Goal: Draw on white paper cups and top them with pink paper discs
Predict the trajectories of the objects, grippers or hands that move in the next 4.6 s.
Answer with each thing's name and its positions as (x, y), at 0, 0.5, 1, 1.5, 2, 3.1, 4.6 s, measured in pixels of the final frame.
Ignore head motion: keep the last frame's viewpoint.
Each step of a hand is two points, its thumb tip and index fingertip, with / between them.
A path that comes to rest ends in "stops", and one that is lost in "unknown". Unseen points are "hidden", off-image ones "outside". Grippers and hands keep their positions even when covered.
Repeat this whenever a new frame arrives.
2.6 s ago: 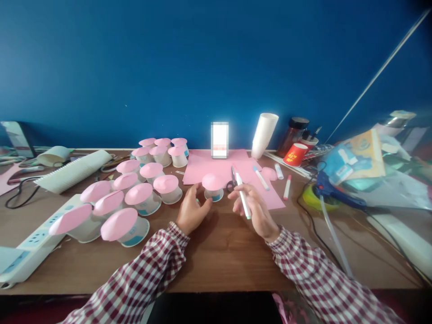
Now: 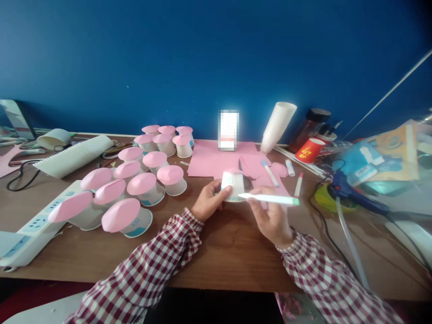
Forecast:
white marker with green end: (269, 198) (267, 199) (267, 198) (268, 197) (274, 195) (269, 199) (279, 186)
right hand: (250, 198)/(250, 194) (249, 198)/(248, 194) (249, 198)/(249, 195) (250, 197)/(249, 195) (254, 195)/(254, 194) (250, 198)/(250, 195) (264, 186)/(263, 188)

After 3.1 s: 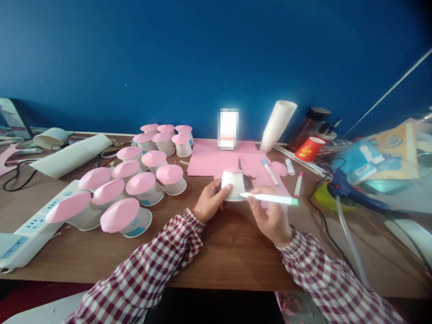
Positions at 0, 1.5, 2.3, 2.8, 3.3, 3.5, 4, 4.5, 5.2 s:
white marker with green end: (269, 198) (280, 185) (274, 183) (273, 182) (273, 182) (274, 189) (258, 196) stops
left hand: (231, 184)/(232, 187) (229, 183)/(229, 190) (227, 182)/(227, 191) (228, 182)/(229, 190) (229, 183)/(230, 180) (228, 183)/(231, 178) (222, 180)/(223, 173) (229, 184)/(224, 172) (234, 187)/(226, 176)
right hand: (251, 197)/(250, 194) (264, 185)/(263, 187) (263, 182)/(261, 183) (261, 182)/(260, 183) (261, 183)/(258, 182) (257, 187)/(255, 184) (243, 196)/(248, 181) (247, 192)/(248, 180) (250, 193)/(246, 182)

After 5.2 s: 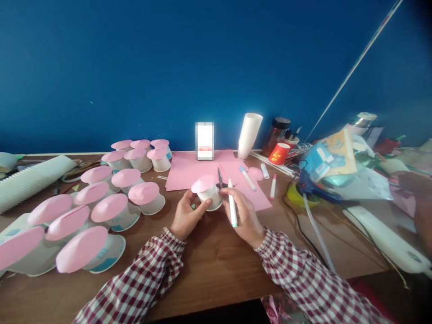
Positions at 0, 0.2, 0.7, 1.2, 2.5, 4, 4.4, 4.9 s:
white marker with green end: (232, 203) (231, 205) (231, 204) (232, 203) (248, 207) (239, 206) (237, 206) (235, 200)
left hand: (211, 199)/(204, 188) (211, 199)/(205, 189) (214, 204)/(208, 194) (217, 208)/(199, 183) (179, 190)/(180, 182) (185, 187)/(181, 185) (180, 187)/(186, 185) (180, 186)/(185, 183)
right hand: (227, 202)/(222, 192) (225, 203)/(220, 193) (225, 203)/(220, 192) (226, 202)/(221, 192) (237, 197)/(233, 186) (230, 199)/(228, 186) (229, 200)/(227, 187) (216, 220)/(237, 177)

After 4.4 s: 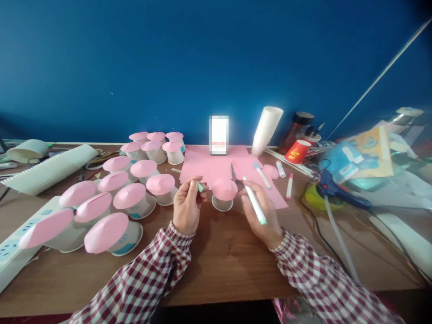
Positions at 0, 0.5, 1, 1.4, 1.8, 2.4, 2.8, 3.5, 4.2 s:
white marker with green end: (254, 203) (254, 197) (253, 184) (236, 192) (231, 197) (235, 198) (232, 201) (234, 207) (235, 207)
green marker cap: (200, 186) (202, 186) (201, 185) (202, 184) (204, 184) (205, 185) (207, 186) (215, 193) (217, 193)
left hand: (197, 180)/(201, 179) (197, 179)/(200, 177) (203, 181)/(201, 174) (200, 179)/(201, 176) (200, 179)/(199, 180) (201, 180)/(200, 180) (202, 180)/(201, 182) (211, 186)/(208, 188) (213, 187)/(209, 189)
right hand: (245, 197)/(244, 183) (232, 216)/(256, 174) (248, 198)/(257, 172) (243, 203)/(238, 192) (239, 206)/(233, 196) (238, 206)/(234, 193) (236, 210)/(230, 197) (235, 213)/(230, 200) (237, 213)/(230, 202)

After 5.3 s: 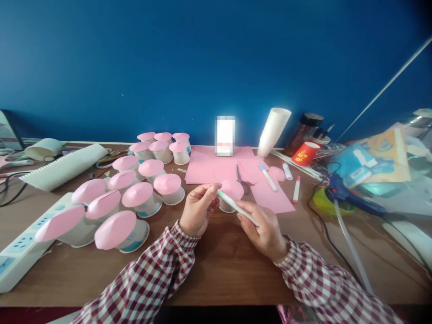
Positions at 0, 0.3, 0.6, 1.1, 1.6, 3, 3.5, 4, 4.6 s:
white marker with green end: (240, 210) (242, 211) (251, 194) (286, 175) (280, 185) stops
green marker cap: (221, 194) (223, 196) (230, 178) (281, 169) (273, 176) stops
small white glue stick: (287, 171) (287, 171) (287, 171) (287, 171) (288, 169) (296, 164) (296, 164) (296, 164) hidden
left hand: (216, 187)/(219, 187) (220, 190)/(224, 190) (221, 192)/(219, 181) (250, 235)/(252, 224) (254, 242)/(253, 228) (247, 230)/(249, 226) (247, 230)/(250, 226) (246, 227)/(249, 227) (242, 218)/(241, 219)
right hand: (241, 217)/(234, 203) (243, 217)/(237, 205) (256, 206)/(251, 192) (291, 191)/(291, 175) (289, 179)/(287, 175) unknown

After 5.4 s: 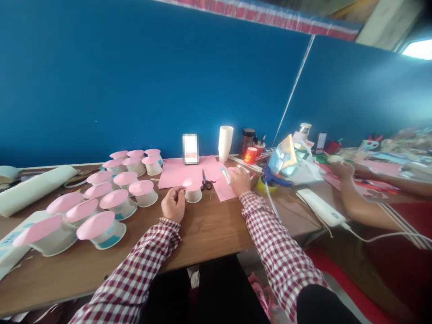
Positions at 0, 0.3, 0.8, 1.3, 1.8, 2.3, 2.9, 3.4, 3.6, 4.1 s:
left hand: (183, 190)/(185, 189) (183, 190)/(185, 188) (182, 189)/(184, 187) (184, 191)/(185, 188) (183, 191)/(185, 189) (180, 190)/(182, 188) (196, 199)/(180, 181) (193, 195)/(180, 181) (192, 194)/(181, 180) (197, 197)/(182, 182)

